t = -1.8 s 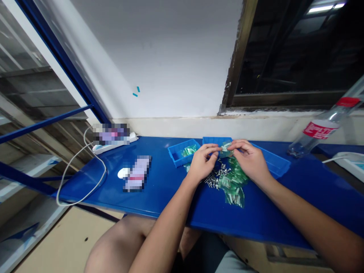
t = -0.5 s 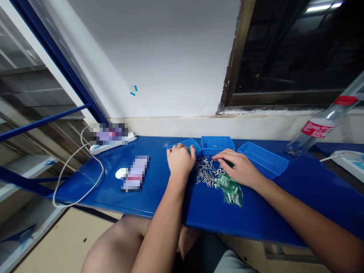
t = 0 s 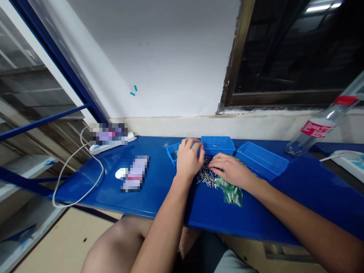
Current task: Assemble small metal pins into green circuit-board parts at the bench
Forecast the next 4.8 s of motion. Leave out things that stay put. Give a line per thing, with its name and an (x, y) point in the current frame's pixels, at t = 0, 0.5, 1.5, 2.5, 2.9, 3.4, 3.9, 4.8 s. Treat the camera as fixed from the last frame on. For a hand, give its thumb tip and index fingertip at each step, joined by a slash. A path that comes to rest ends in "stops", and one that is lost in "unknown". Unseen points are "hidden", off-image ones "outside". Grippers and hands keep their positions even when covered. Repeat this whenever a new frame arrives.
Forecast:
small bunch of metal pins: hidden hidden hidden (216, 153) (218, 154) (222, 154) (219, 153) (232, 153)
left hand: (203, 148)/(204, 146) (213, 151)/(217, 148) (217, 152)/(209, 146) (217, 154)/(217, 146) (219, 157)/(215, 145) (220, 162)/(219, 149) (220, 154)/(214, 141) (217, 167)/(220, 164)
right hand: (212, 169)/(207, 170) (223, 156)/(217, 155) (222, 153)/(220, 148) (218, 157)/(217, 154) (220, 154)/(217, 153) (223, 152)/(224, 154) (219, 156)/(220, 157) (221, 149)/(221, 154)

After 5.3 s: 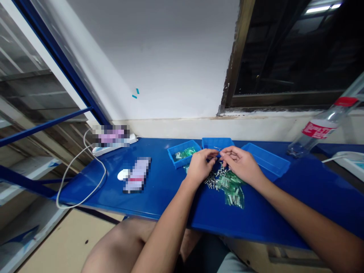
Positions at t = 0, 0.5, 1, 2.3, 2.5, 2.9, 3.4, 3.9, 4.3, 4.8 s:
small bunch of metal pins: (229, 155) hidden hidden (221, 152) (221, 152) (221, 152) (220, 152) hidden hidden hidden
left hand: (215, 160)/(220, 154) (216, 157)/(221, 151) (214, 158)/(225, 154) (217, 157)/(221, 154) (221, 155)/(221, 158) (218, 157)/(221, 154) (218, 156)/(220, 152) (219, 157)/(222, 150) (221, 166)/(220, 163) (213, 162)/(219, 161)
right hand: (221, 154)/(221, 155) (219, 158)/(219, 157) (219, 159)/(220, 158) (221, 157)/(221, 153) (223, 155)/(220, 153) (222, 157)/(219, 155) (221, 155)/(223, 151) (226, 154)/(222, 153) (240, 151)/(244, 155) (234, 148)/(236, 151)

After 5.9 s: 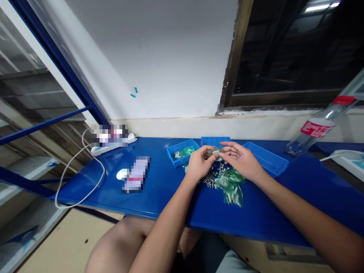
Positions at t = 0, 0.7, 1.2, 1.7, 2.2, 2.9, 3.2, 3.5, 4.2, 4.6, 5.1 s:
small green plastic bag of pins: (215, 152) (220, 155) (220, 151) (216, 150) (220, 149) (218, 151) (220, 147) (216, 151) (194, 151) (182, 152) (182, 152)
left hand: (220, 156)/(217, 152) (221, 161)/(226, 150) (220, 153)/(218, 150) (219, 153)/(217, 149) (217, 152)/(212, 142) (216, 152)/(213, 142) (211, 152)/(219, 153) (214, 150)/(212, 147) (193, 149)/(194, 149) (213, 157)/(217, 154) (209, 152)/(213, 141)
right hand: (220, 154)/(220, 144) (225, 149)/(224, 148) (221, 153)/(221, 151) (220, 157)/(217, 151) (222, 152)/(226, 149) (222, 152)/(223, 145) (228, 150)/(226, 151) (225, 153)/(220, 154) (218, 162)/(212, 162) (217, 163)/(217, 165) (221, 161)/(216, 154)

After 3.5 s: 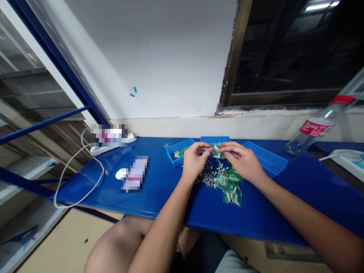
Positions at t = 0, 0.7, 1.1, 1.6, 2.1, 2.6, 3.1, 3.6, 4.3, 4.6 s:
small green plastic bag of pins: (216, 150) (193, 151) (182, 151) stops
small bunch of metal pins: hidden hidden hidden hidden hidden (213, 150) (216, 151) (218, 152) (231, 154) (230, 156)
left hand: (214, 149)/(211, 147) (192, 149)/(194, 148) (213, 156)/(217, 154) (208, 151)/(212, 141) (219, 155)/(222, 151) (212, 152)/(209, 136) (217, 155)/(213, 140) (219, 154)/(218, 147) (217, 152)/(219, 152) (222, 169)/(222, 164)
right hand: (225, 153)/(219, 153) (217, 162)/(211, 161) (217, 163)/(216, 165) (220, 160)/(215, 154) (221, 156)/(218, 155) (218, 155)/(215, 153) (221, 152)/(218, 153) (220, 156)/(217, 155) (220, 152)/(219, 155) (221, 147)/(221, 152)

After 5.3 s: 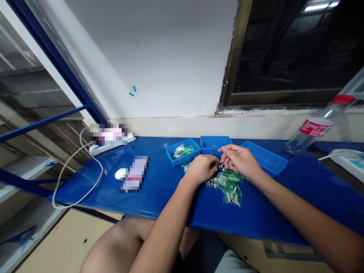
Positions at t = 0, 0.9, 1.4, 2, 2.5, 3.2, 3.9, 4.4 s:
small bunch of metal pins: (233, 154) (215, 152) hidden hidden (217, 152) (219, 153) (228, 152) hidden
left hand: (215, 167)/(219, 168) (216, 155)/(211, 154) (221, 154)/(220, 156) (214, 158)/(219, 154) (218, 154)/(219, 152) (215, 156)/(217, 150) (217, 154)/(217, 149) (217, 155)/(218, 147)
right hand: (221, 148)/(219, 152) (218, 158)/(214, 153) (220, 155)/(216, 151) (220, 156)/(217, 154) (221, 156)/(217, 154) (219, 155)/(220, 152) (220, 153)/(222, 147) (222, 155)/(219, 147)

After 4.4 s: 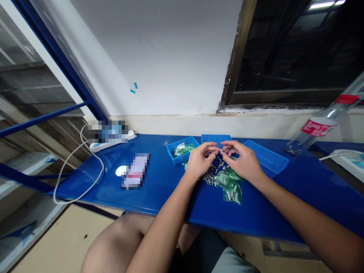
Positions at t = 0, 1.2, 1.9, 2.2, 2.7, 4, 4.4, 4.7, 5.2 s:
left hand: (218, 153)/(219, 145) (217, 166)/(222, 162) (218, 154)/(217, 150) (218, 156)/(218, 147) (217, 155)/(221, 151) (216, 155)/(218, 148) (219, 153)/(220, 155) (218, 155)/(219, 152) (215, 155)/(218, 153)
right hand: (223, 153)/(220, 145) (226, 152)/(228, 155) (222, 153)/(221, 151) (222, 155)/(217, 152) (222, 153)/(219, 152) (219, 155)/(218, 150) (220, 153)/(218, 151) (220, 153)/(218, 153) (218, 155)/(220, 150)

